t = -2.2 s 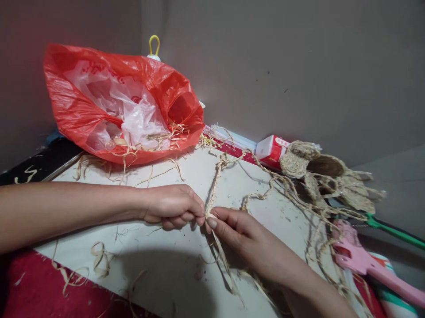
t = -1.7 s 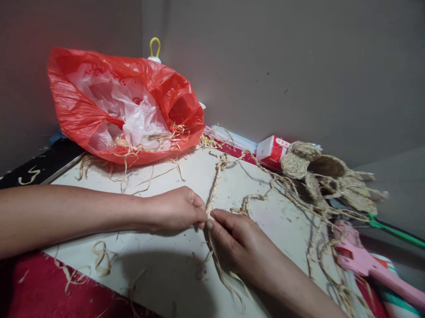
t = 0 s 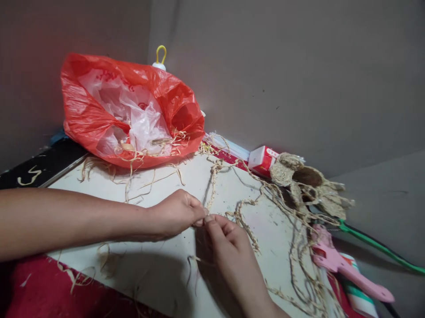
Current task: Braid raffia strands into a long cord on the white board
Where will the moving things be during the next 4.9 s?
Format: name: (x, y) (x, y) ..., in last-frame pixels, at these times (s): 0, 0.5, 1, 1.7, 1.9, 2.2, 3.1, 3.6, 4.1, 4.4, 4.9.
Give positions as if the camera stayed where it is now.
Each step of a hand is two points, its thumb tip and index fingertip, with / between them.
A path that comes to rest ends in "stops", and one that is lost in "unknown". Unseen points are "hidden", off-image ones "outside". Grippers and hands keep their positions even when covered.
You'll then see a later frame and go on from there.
braided raffia cord: (212, 192) (212, 191) (210, 190) (216, 191) (216, 190) (219, 190) (218, 193) (222, 191) (222, 191) (221, 191) (218, 190)
left hand: (208, 217)/(199, 225) (210, 212)/(205, 226) (206, 213)/(199, 227) (207, 217)/(198, 225) (207, 216)/(199, 226) (208, 216)/(200, 226) (202, 217)/(197, 225) (211, 217)/(207, 227) (209, 223)/(214, 223) (204, 200)/(216, 190) (208, 212)/(206, 225)
right hand: (202, 215)/(202, 233) (244, 238)/(232, 242) (199, 215)/(201, 227) (210, 208)/(219, 235) (209, 208)/(216, 234) (211, 208)/(216, 235) (201, 216)/(203, 236) (210, 211)/(213, 237) (212, 210)/(218, 232) (211, 210)/(210, 222) (209, 212)/(211, 228)

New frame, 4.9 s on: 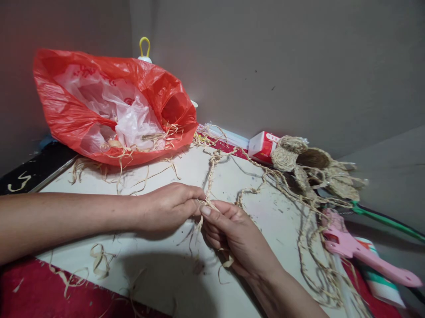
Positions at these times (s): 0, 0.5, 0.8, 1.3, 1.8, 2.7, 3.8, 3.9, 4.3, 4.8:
left hand: (201, 205)/(200, 218) (199, 172)/(195, 185) (203, 194)/(202, 199) (203, 207)/(201, 205) (207, 206)/(199, 202) (195, 202)/(198, 204) (218, 202)/(196, 213) (217, 201)/(195, 210) (198, 205)/(202, 212) (199, 205)/(188, 210)
right hand: (200, 205)/(205, 221) (200, 204)/(195, 214) (201, 204)/(200, 217) (200, 204)/(199, 219) (199, 208)/(195, 218) (201, 208)/(205, 222) (198, 204)/(203, 225) (200, 205)/(206, 226) stops

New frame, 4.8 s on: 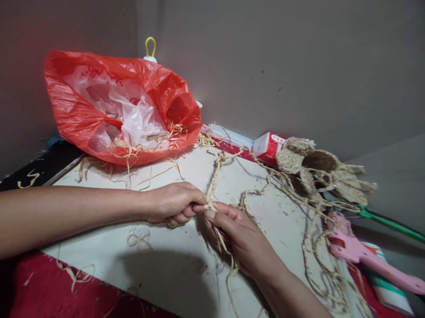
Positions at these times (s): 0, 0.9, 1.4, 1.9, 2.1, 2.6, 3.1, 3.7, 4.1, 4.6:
left hand: (204, 205)/(194, 210) (200, 195)/(190, 204) (209, 210)/(206, 217) (201, 207)/(208, 207) (208, 209)/(209, 199) (202, 205)/(206, 204) (206, 211)/(202, 215) (203, 203)/(189, 208) (202, 182)/(200, 179) (156, 132)/(153, 139)
right hand: (203, 209)/(210, 228) (204, 206)/(201, 222) (200, 208)/(200, 224) (208, 203)/(224, 225) (211, 202)/(223, 225) (209, 201)/(218, 231) (207, 205)/(208, 229) (204, 207)/(208, 225) (202, 208)/(207, 227) (200, 208)/(205, 226)

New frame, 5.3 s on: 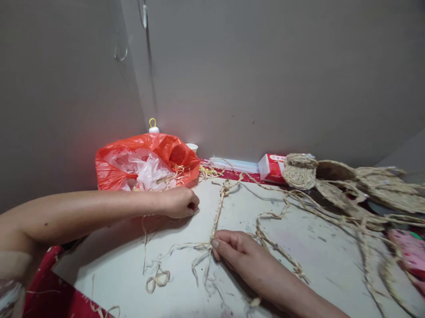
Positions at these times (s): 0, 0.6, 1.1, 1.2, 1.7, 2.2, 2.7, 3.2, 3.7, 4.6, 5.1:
loose raffia strand: (189, 220) (194, 227) (204, 219) (203, 220) (189, 237) (203, 242) (207, 242) hidden hidden hidden hidden
left hand: (191, 212)/(192, 216) (184, 192)/(187, 189) (203, 219)/(203, 219) (201, 217)/(200, 220) (192, 217)/(193, 222) (208, 239)/(205, 239) (203, 242)/(208, 251) (208, 238)/(205, 250) (206, 237)/(199, 245) (215, 256)/(222, 248) (204, 234)/(210, 221)

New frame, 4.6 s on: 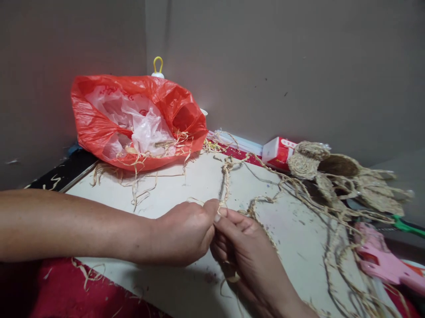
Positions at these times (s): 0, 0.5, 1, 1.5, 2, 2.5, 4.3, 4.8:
braided raffia cord: (226, 188) (223, 187) (219, 187) (218, 187) (219, 187) (220, 187) (218, 193) (220, 189)
left hand: (210, 228)/(216, 221) (207, 208)/(213, 195) (203, 211)/(198, 222) (211, 210)/(200, 222) (203, 212)/(200, 222) (213, 216)/(204, 219) (214, 222)/(210, 232) (217, 220)/(212, 235)
right hand: (213, 208)/(221, 232) (209, 209)/(216, 227) (204, 216)/(212, 231) (205, 212)/(203, 225) (203, 216)/(211, 230) (205, 217)/(215, 231) unknown

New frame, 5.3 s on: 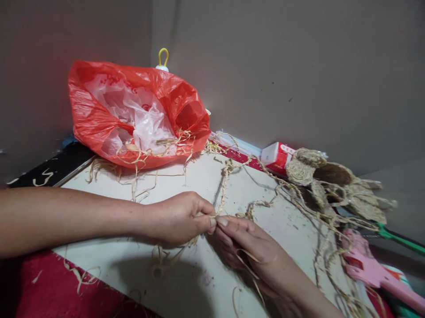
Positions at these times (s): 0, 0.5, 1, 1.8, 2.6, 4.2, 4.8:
left hand: (216, 226)/(206, 235) (212, 225)/(211, 242) (212, 229)/(218, 213) (211, 222)/(212, 225) (212, 229)/(209, 239) (205, 225)/(202, 236) (211, 225)/(205, 235)
right hand: (215, 216)/(231, 246) (212, 214)/(217, 239) (212, 215)/(222, 242) (210, 219)/(211, 237) (210, 227)/(210, 245) (314, 204)/(315, 202) (217, 236)/(213, 225)

